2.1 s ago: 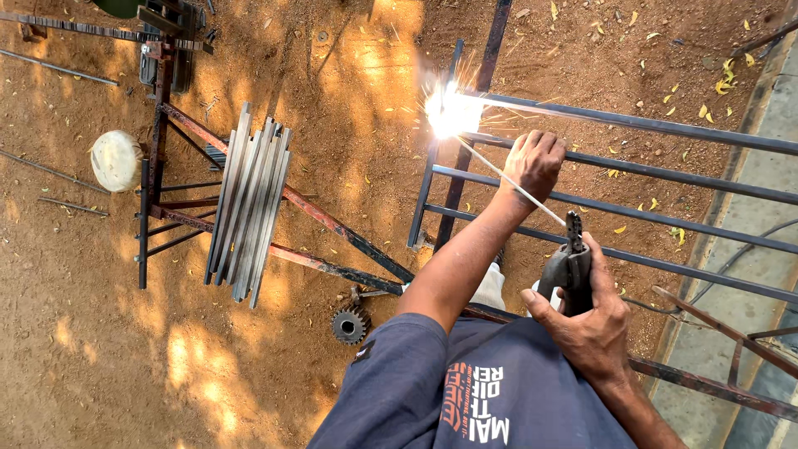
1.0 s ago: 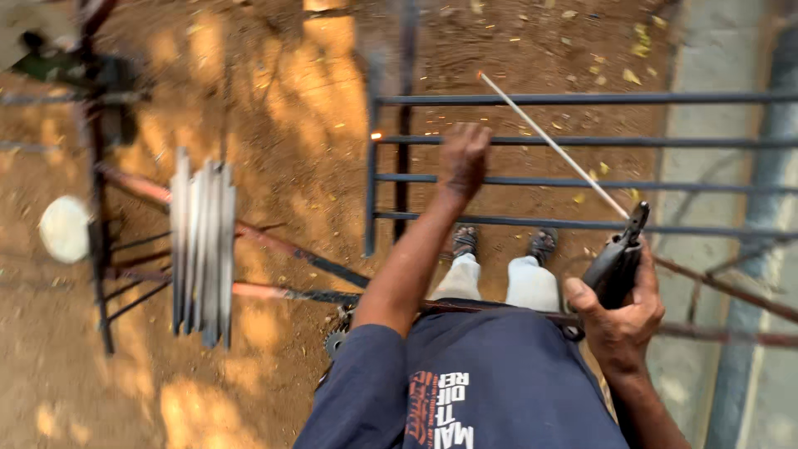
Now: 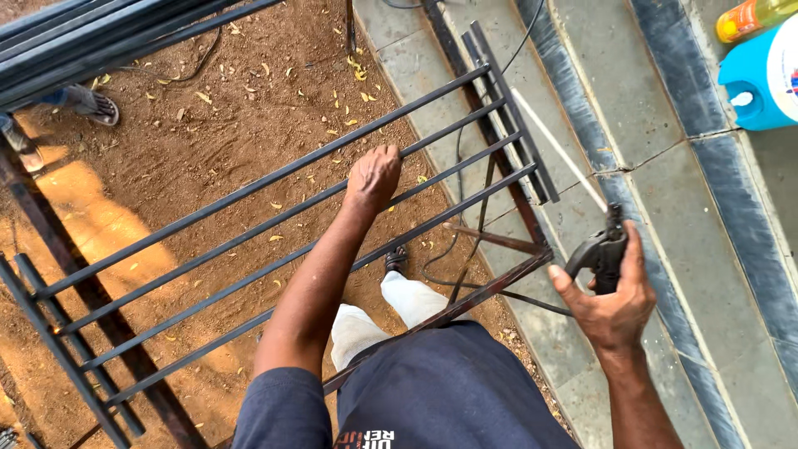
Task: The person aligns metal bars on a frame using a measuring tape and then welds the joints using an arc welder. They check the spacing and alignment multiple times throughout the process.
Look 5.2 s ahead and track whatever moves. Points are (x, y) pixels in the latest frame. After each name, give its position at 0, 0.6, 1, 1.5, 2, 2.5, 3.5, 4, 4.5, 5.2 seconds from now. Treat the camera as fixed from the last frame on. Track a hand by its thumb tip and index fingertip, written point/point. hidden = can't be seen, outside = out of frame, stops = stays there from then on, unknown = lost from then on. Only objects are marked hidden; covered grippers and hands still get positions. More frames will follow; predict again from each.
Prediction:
black welding electrode holder with rod: (606, 253) (589, 245) (585, 247) (569, 246) (564, 245) (561, 248) (577, 256) (588, 263) (575, 274) (574, 276)
left hand: (392, 160)/(387, 160) (393, 157)/(384, 161) (394, 157)/(385, 160) (395, 155)/(388, 156) (395, 157)/(389, 157) (394, 160)/(387, 158) (393, 154)/(384, 155) (392, 147)/(381, 153) (425, 168)/(413, 166) (425, 168)/(416, 166)
right hand: (551, 269)/(629, 223) (541, 267)/(615, 217) (538, 266)/(610, 217) (530, 269)/(592, 219) (529, 267)/(589, 219) (525, 269)/(584, 221) (531, 273)/(605, 230) (539, 279)/(616, 239) (535, 290)/(600, 249) (535, 293)/(597, 251)

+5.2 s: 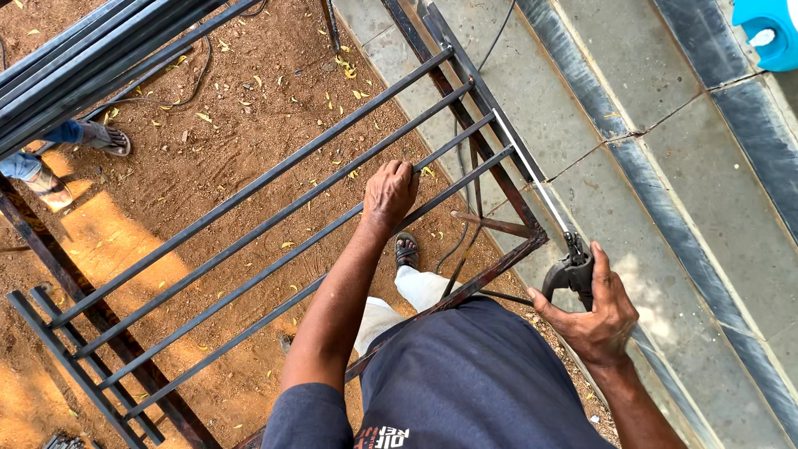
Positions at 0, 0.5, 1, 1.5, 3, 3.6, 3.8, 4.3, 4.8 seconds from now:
black welding electrode holder with rod: (572, 272) (565, 270) (560, 271) (558, 270) (597, 244) (381, 276) (322, 313) (258, 340) (252, 343)
left hand: (417, 173)/(408, 172) (417, 172)/(409, 172) (417, 173)/(409, 174) (416, 177)/(410, 175) (387, 185)/(382, 182) (296, 234)/(295, 229) (280, 246)/(274, 240) (266, 251)/(262, 245) (266, 250)/(261, 243)
right hand: (534, 292)/(594, 244) (530, 293)/(589, 244) (527, 291)/(583, 243) (524, 290)/(579, 242) (557, 264)/(594, 231) (375, 313)/(372, 254) (315, 359)/(311, 278) (253, 389)/(250, 306) (248, 391)/(243, 310)

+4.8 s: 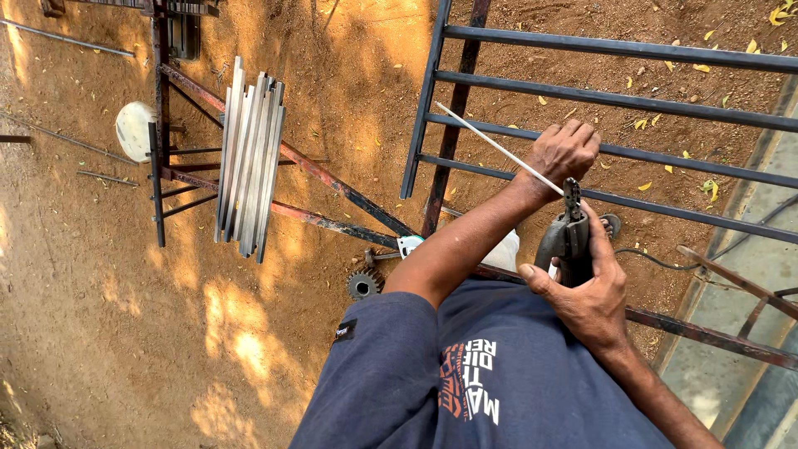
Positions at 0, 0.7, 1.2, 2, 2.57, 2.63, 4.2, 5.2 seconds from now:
black welding electrode holder with rod: (566, 242) (555, 230) (555, 228) (563, 234) (564, 239) (564, 240) hidden outside
left hand: (584, 151)/(589, 141) (592, 146)/(594, 139) (594, 144)/(597, 136) (593, 142)/(595, 136) (591, 149)/(596, 139) (591, 149)/(596, 140) (554, 153)/(563, 147) (539, 145)/(530, 144)
right hand: (526, 273)/(581, 205) (513, 270)/(568, 200) (513, 272)/(565, 202) (511, 274)/(566, 202) (507, 278)/(561, 204) (506, 279)/(560, 204) unknown

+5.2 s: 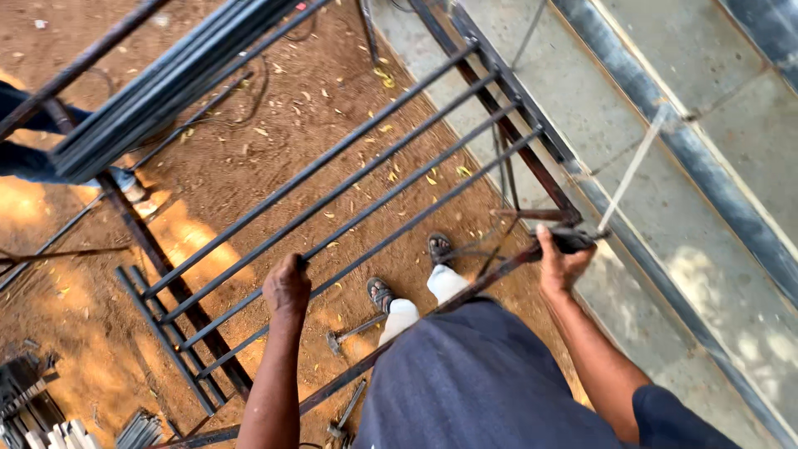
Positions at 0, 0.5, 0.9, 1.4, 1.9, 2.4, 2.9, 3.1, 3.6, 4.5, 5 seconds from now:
black welding electrode holder with rod: (567, 241) (579, 253) (626, 258) (624, 244) (560, 249) stops
dark steel four-bar grille: (343, 208) (343, 208) (343, 208) (343, 208) (343, 208) (343, 208) (358, 225) (359, 225) (359, 227) (360, 219) (304, 211)
left hand: (306, 262)/(301, 266) (314, 266)/(304, 263) (328, 257)/(319, 256) (333, 255)/(322, 258) (328, 264)/(321, 265) (328, 265)/(322, 264) (325, 262)/(320, 260) (326, 260)/(323, 259) (329, 263)/(325, 259) (355, 252)/(338, 244) (258, 360)/(247, 370)
right hand: (544, 230)/(573, 233) (548, 248)/(552, 248) (585, 247)/(589, 249) (594, 242)/(602, 245) (530, 270)/(537, 271) (454, 171)/(451, 172) (460, 175)/(467, 183) (464, 173)/(469, 183) (506, 164)/(507, 164) (424, 216)/(408, 190) (416, 202)/(408, 187)

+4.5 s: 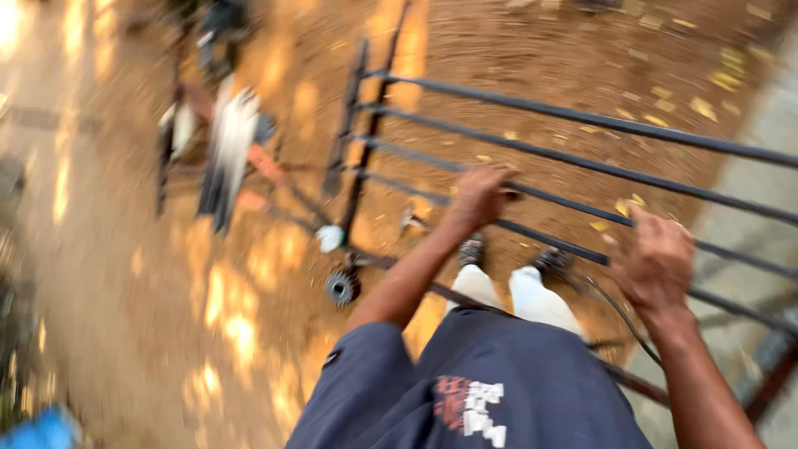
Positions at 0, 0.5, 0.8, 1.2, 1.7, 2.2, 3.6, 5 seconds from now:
dark steel four-bar grille: (561, 178) (526, 116) (792, 123) stops
white and teal tape measure: (329, 237) (329, 237) (329, 237) (329, 237) (329, 237) (360, 240) outside outside
short square steel bar: hidden hidden hidden hidden (289, 162) (318, 150) (692, 132) (762, 155)
left hand: (517, 194)/(516, 172) (368, 175)/(354, 172) (294, 176)/(280, 178) (273, 195)/(252, 202) (301, 236)/(294, 226) (335, 198)/(338, 209) (646, 202)/(634, 212) (785, 319)/(747, 321)
right hand: (610, 242)/(634, 210) (620, 224)/(635, 206) (560, 218)/(567, 195) (506, 225)/(503, 197) (405, 243)/(397, 207) (400, 248)/(379, 225) (776, 356)/(774, 325) (796, 348)/outside

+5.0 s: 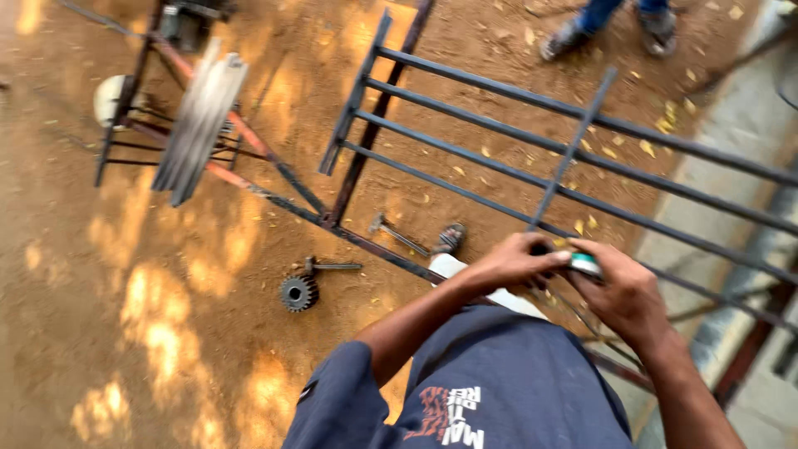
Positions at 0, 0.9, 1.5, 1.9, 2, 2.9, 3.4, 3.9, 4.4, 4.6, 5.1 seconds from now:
white and teal tape measure: (583, 263) (558, 308) (495, 320) (481, 315) (480, 311) (477, 314) (481, 313) (481, 317) (529, 354) (519, 282) (541, 200)
short square steel bar: (572, 150) (572, 150) (544, 128) (541, 136) (543, 139) (548, 148) (545, 148) (546, 151) (548, 143) stops
left hand: (565, 252)/(555, 263) (528, 166)/(526, 164) (529, 164)/(523, 170) (531, 162)/(524, 169) (534, 163)/(528, 168) (543, 164)/(533, 171) (539, 168)/(533, 172) (538, 172)/(534, 174) (539, 163)/(534, 161) (505, 179)/(505, 180) (322, 105)/(329, 118)
right hand: (566, 270)/(573, 237) (542, 308)/(560, 305) (486, 319)/(500, 322) (473, 313)/(488, 316) (473, 310)/(488, 312) (470, 308)/(485, 312) (472, 308)/(487, 311) (471, 312)/(487, 315) (518, 344)/(534, 353) (514, 295)/(531, 293) (568, 232)/(570, 225)

